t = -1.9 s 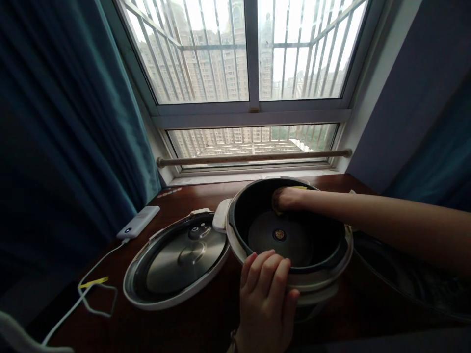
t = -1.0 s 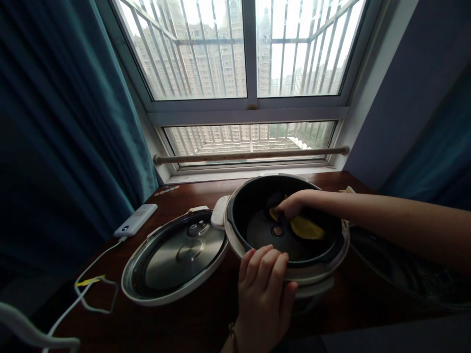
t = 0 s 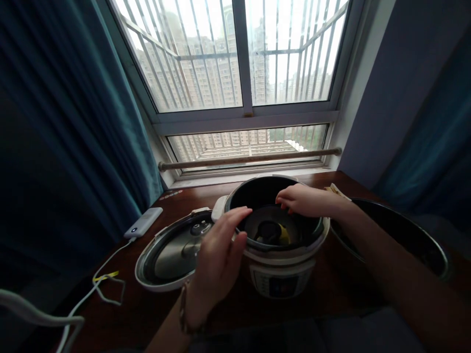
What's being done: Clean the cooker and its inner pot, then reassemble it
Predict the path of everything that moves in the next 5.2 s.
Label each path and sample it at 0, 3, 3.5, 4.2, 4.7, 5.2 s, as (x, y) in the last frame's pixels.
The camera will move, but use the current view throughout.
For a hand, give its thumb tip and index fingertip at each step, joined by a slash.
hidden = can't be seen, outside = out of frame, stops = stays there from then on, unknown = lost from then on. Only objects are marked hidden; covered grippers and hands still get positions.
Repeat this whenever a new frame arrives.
yellow cleaning cloth: (275, 233) (267, 232) (269, 233) (275, 237) (271, 242) (288, 206)
left hand: (244, 236)/(252, 214) (270, 232)/(275, 228) unknown
right hand: (281, 204)/(280, 212) (302, 231)/(304, 243) (302, 232)/(303, 243) (300, 227)/(304, 240) (264, 248)/(265, 250) (279, 205)/(281, 206)

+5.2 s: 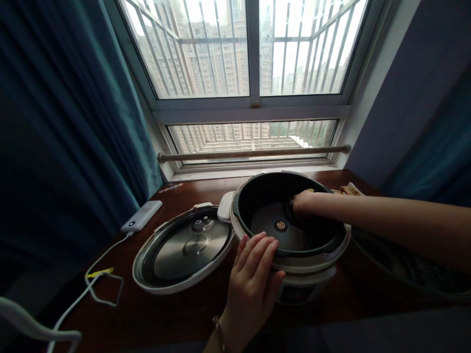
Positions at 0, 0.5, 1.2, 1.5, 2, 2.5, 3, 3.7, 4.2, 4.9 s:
yellow cleaning cloth: (299, 204) (294, 198) (287, 244) (292, 245) (304, 246) (263, 214) (278, 180) (244, 224) (280, 255) (329, 227)
left hand: (275, 270)/(278, 244) (274, 269)/(278, 244) (276, 272)/(265, 234) (289, 253)/(296, 219) (304, 244)/(283, 254) (258, 197)/(256, 204) (263, 178)/(269, 178) (254, 227)/(249, 226) (322, 273)/(323, 282) (291, 262)/(298, 244)
right hand: (289, 203)/(292, 204) (299, 203)/(305, 205) (270, 236)/(278, 244) (265, 227)/(263, 238) (325, 243)/(318, 254) (326, 240)/(324, 253) (327, 240)/(325, 254) (325, 240)/(326, 257) (319, 265)/(303, 241) (353, 237)/(342, 227)

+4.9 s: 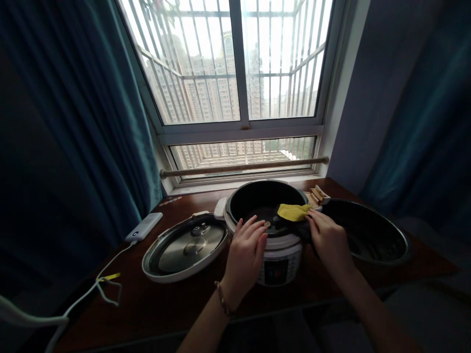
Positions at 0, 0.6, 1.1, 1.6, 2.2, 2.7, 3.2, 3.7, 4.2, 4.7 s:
yellow cleaning cloth: (294, 216) (273, 188) (264, 185) (289, 197) (296, 217) (258, 259) (237, 219) (240, 201) (229, 193) (220, 252)
left hand: (262, 235)/(268, 225) (263, 239)/(270, 234) (261, 238)/(269, 230) (263, 238)/(270, 232) (264, 239)/(270, 230) (242, 247)/(242, 224) (235, 222)/(240, 212) (226, 201)/(229, 200) (220, 202)/(218, 207) (219, 278)/(220, 268)
right hand: (308, 220)/(303, 215) (283, 185)/(282, 184) (275, 180)/(275, 182) (300, 193)/(298, 198) (309, 217)/(304, 221) (245, 226)/(247, 231) (277, 224)/(267, 221) (290, 237)/(281, 231) (290, 237)/(282, 233) (318, 256)/(309, 244)

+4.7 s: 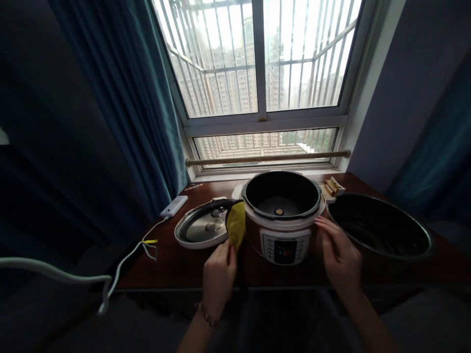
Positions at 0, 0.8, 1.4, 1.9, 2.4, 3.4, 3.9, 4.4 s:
yellow cleaning cloth: (235, 225) (229, 257) (231, 250) (223, 262) (227, 263) (236, 254) stops
left hand: (234, 247)/(235, 240) (231, 258)/(229, 248) (228, 274)/(227, 259) (214, 263)/(215, 264) (214, 274)/(214, 274) (323, 272)/(325, 265) unknown
right hand: (323, 237)/(315, 226) (318, 313)/(308, 303) (321, 310)/(310, 300) unknown

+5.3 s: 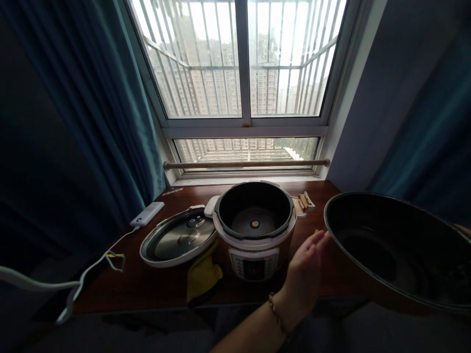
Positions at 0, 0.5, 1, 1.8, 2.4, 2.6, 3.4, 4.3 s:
inner pot, copper outside and black inside: (397, 255) (377, 229) (274, 180) (253, 194) (255, 201) (255, 203) (254, 208) (254, 209)
left hand: (315, 248)/(325, 233) (238, 199)/(280, 190) (142, 172)/(198, 162) (153, 192)/(197, 183) (164, 203)/(202, 195) (166, 207)/(204, 199) (175, 216)/(209, 210) (181, 222)/(211, 214)

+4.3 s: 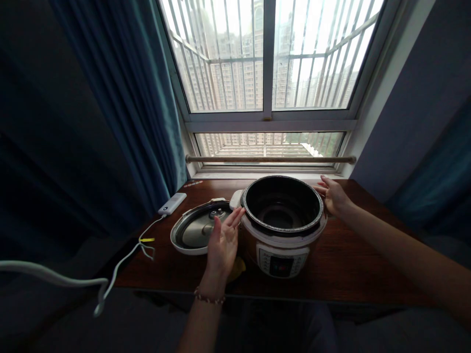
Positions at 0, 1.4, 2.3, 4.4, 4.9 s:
white and steel cooker lid: (203, 227) (203, 227) (203, 227) (159, 221) (200, 191)
left hand: (216, 214)/(242, 207) (245, 212)/(246, 201) (202, 278)/(205, 271) unknown
right hand: (320, 178)/(319, 182) (323, 220)/(329, 203) (258, 277)/(248, 277) (180, 239)/(186, 237) (212, 233)/(199, 241)

